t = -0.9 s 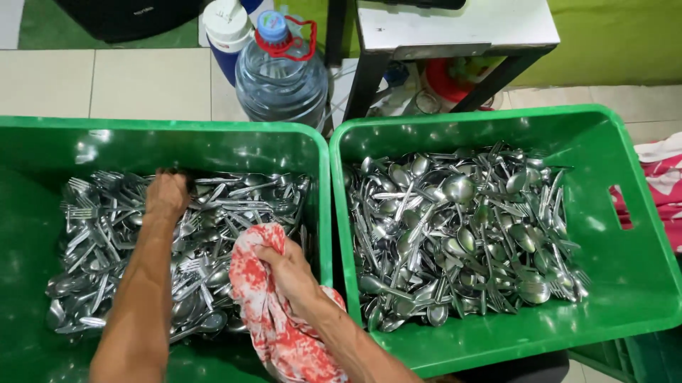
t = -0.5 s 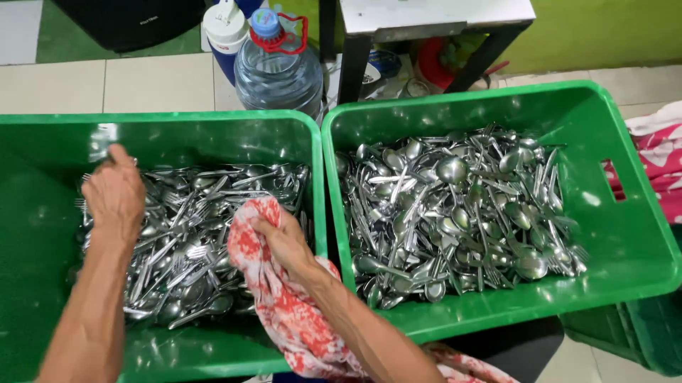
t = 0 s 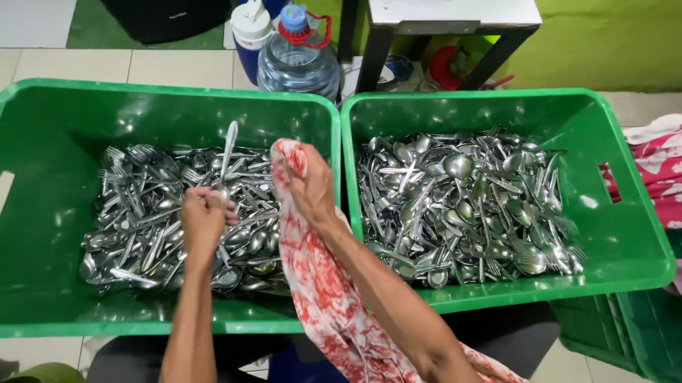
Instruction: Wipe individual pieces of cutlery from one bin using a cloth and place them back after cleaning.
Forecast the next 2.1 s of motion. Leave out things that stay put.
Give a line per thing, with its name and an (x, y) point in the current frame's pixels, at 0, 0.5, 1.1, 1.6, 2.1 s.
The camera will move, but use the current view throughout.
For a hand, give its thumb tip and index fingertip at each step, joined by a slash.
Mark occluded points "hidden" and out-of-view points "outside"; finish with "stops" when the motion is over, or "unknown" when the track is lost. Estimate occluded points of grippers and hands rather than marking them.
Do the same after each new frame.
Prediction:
red and white patterned cloth: (320, 277) (326, 287) (324, 287) (320, 269) (305, 261)
metal spoon: (226, 165) (258, 184) (258, 177) (244, 165) (259, 171)
left hand: (218, 197)/(214, 191) (235, 191)/(245, 192) (230, 191)/(240, 194) (207, 191)/(221, 191) (221, 196)/(227, 198)
right hand: (289, 165)/(289, 152) (281, 161)/(278, 138) (269, 171)/(262, 156) (291, 161)/(290, 154) (285, 165)/(278, 171)

